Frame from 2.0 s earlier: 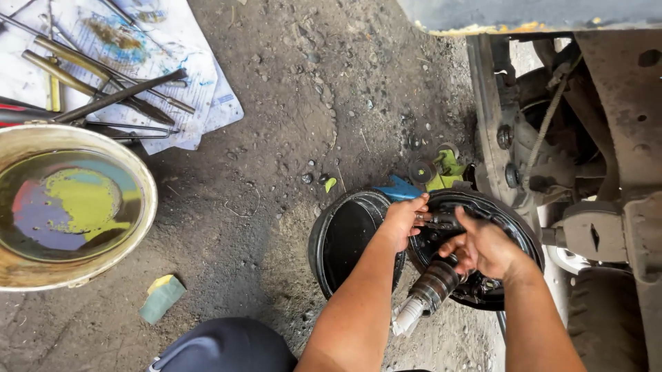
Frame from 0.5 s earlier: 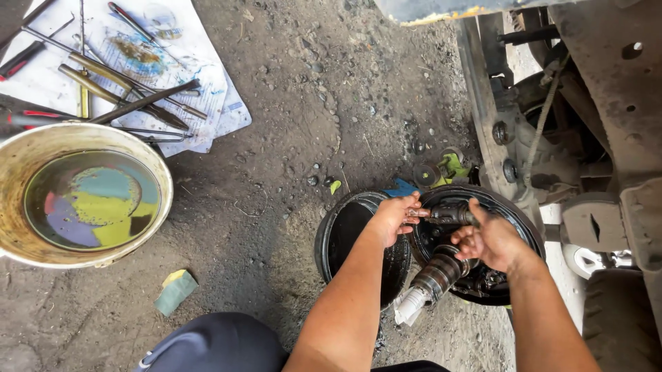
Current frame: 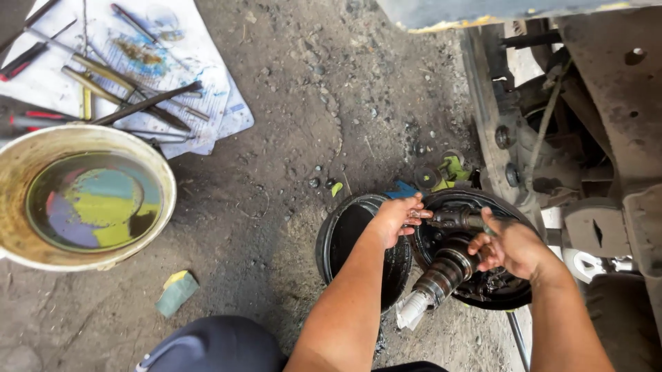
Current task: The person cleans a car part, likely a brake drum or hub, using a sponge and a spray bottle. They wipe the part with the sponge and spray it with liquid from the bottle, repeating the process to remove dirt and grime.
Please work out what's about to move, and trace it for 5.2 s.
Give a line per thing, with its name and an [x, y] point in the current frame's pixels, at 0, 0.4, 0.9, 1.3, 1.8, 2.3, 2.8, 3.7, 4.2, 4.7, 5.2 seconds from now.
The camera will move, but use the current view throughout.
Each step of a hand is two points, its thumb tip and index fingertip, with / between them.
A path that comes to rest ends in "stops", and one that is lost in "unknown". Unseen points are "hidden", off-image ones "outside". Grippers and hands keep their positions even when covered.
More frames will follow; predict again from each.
small grey-green piece of sandpaper: [491, 223] [493, 220] [494, 224] [489, 226] [491, 229] [488, 227] [487, 228] [481, 217] stops
left hand: [421, 193]/[426, 205] [423, 194]/[426, 206] [479, 206]/[474, 211] [477, 214]/[476, 209] [483, 216]/[482, 214] [462, 202]/[461, 196] [474, 220]/[482, 220] [461, 208]/[470, 205] [477, 215]/[484, 217] [471, 213]/[479, 218] [471, 213]/[480, 214]
right hand: [483, 209]/[480, 221] [481, 216]/[472, 219] [498, 223]/[477, 226] [510, 228]/[490, 241] [494, 233]/[497, 229] [491, 232]/[492, 230] [482, 237]/[490, 217] [478, 219]/[479, 208] [486, 229]/[488, 225] [475, 218]/[476, 214] [481, 223]/[475, 222]

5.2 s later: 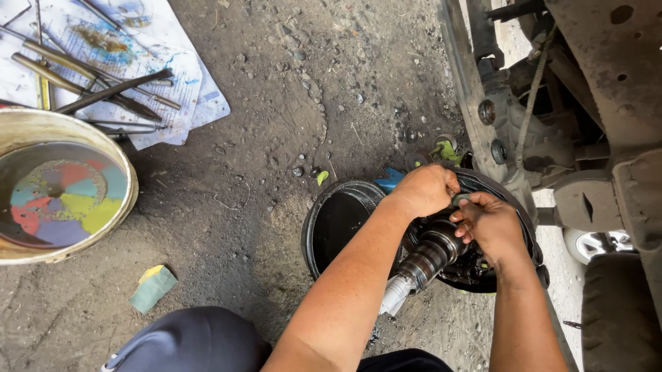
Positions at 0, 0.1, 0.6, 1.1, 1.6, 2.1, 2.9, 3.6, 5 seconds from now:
left hand: [452, 192]/[462, 193] [452, 191]/[462, 192] [449, 187]/[455, 187] [426, 180]/[418, 193] [419, 192]/[418, 193] [419, 193]/[420, 192] [411, 199]/[408, 198] [419, 202]/[422, 197] [420, 199]/[421, 200]
right hand: [463, 202]/[458, 202] [462, 203]/[457, 203] [452, 205]/[448, 204] [444, 207]/[446, 207] [447, 216]/[442, 208] [451, 213]/[448, 210] [442, 219]/[441, 214] [449, 217]/[448, 209] [465, 207]/[468, 212]

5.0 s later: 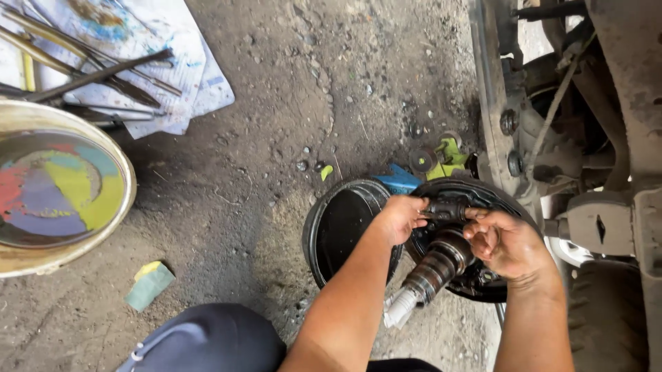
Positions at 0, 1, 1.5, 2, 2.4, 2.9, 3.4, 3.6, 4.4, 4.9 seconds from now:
small metal cylindrical piston: hidden hidden hidden [424, 211] [419, 211] [414, 205] [408, 192] [406, 191] [405, 189] [394, 185]
left hand: [427, 202]/[428, 203] [432, 195]/[431, 198] [435, 194]/[434, 197] [431, 192]/[432, 196] [426, 192]/[426, 198] [419, 185]/[421, 194] [408, 179]/[415, 185] [411, 174]/[414, 181] [410, 172]/[412, 175] [401, 168]/[403, 171]
right hand: [477, 217]/[480, 224] [471, 223]/[463, 219] [472, 210]/[469, 215] [474, 203]/[463, 211] [473, 194]/[461, 204] [477, 200]/[465, 204] [477, 221]/[468, 226] [456, 225]/[457, 222] [467, 231]/[460, 221] [475, 210]/[472, 236]

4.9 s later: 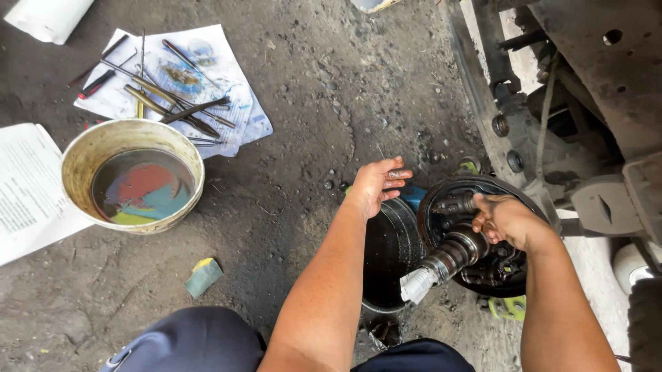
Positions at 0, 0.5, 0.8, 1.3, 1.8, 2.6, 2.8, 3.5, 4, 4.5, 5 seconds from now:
small metal cylindrical piston: [397, 175] [398, 181] [399, 184] [407, 204] hidden hidden hidden hidden hidden hidden hidden
left hand: [400, 158]/[405, 164] [404, 164]/[406, 170] [404, 167]/[406, 174] [404, 189]/[409, 190] [487, 229]/[452, 199] [392, 245]/[359, 247] [390, 241]/[357, 241] [359, 231]/[349, 233] [331, 244]/[330, 249] [333, 255]/[328, 247] [329, 252]/[330, 251]
right hand: [473, 195]/[474, 218] [472, 196]/[466, 209] [461, 201]/[461, 206] [466, 190]/[467, 198] [472, 158]/[464, 177] [465, 179]/[452, 201] [482, 184]/[469, 192] [473, 196]/[468, 189] [473, 214]/[470, 196] [464, 186]/[454, 184] [458, 195]/[456, 198]

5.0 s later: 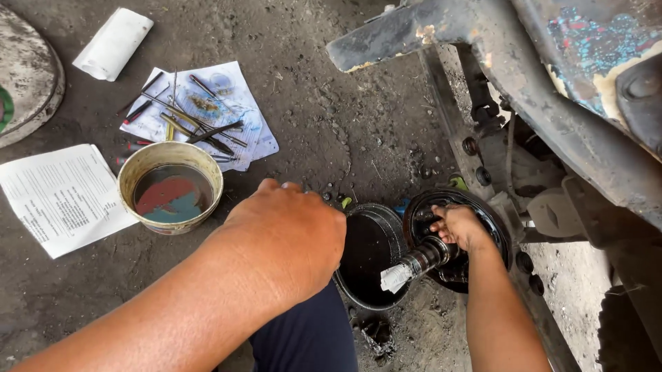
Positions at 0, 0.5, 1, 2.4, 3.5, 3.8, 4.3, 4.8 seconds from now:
small metal cylindrical piston: hidden hidden hidden [380, 217] [345, 174] [379, 185] [380, 185] [369, 183]
yellow spray bottle with black trigger: outside outside outside outside outside outside outside [456, 371]
left hand: [315, 244]/[318, 246] [328, 245]/[326, 248] [327, 252]/[324, 252] [354, 217]/[356, 208] [333, 185]/[324, 176] [366, 198]/[345, 191] [351, 191]/[356, 186] [339, 189]/[344, 185]
right hand: [434, 212]/[434, 215] [434, 208]/[431, 210] [436, 211]/[437, 214] [433, 224]/[430, 223] [455, 237]/[453, 233] [479, 356]/[487, 345] unknown

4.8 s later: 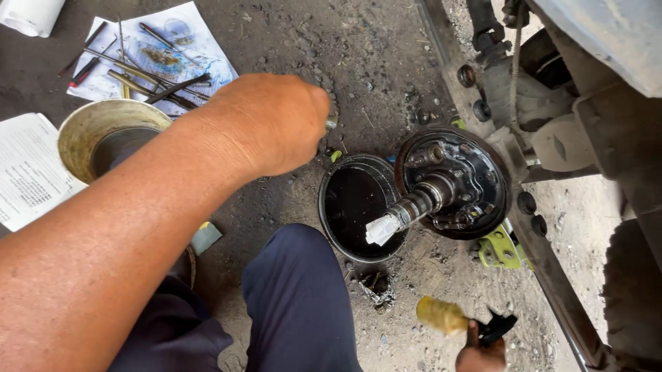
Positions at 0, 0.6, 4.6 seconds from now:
yellow spray bottle with black trigger: [447, 316] [469, 254] [340, 332]
left hand: [292, 132]/[303, 127] [296, 125]/[291, 145] [171, 28]/[165, 55]
right hand: [479, 317]/[488, 324] [450, 206]/[451, 192] [340, 279]/[359, 272]

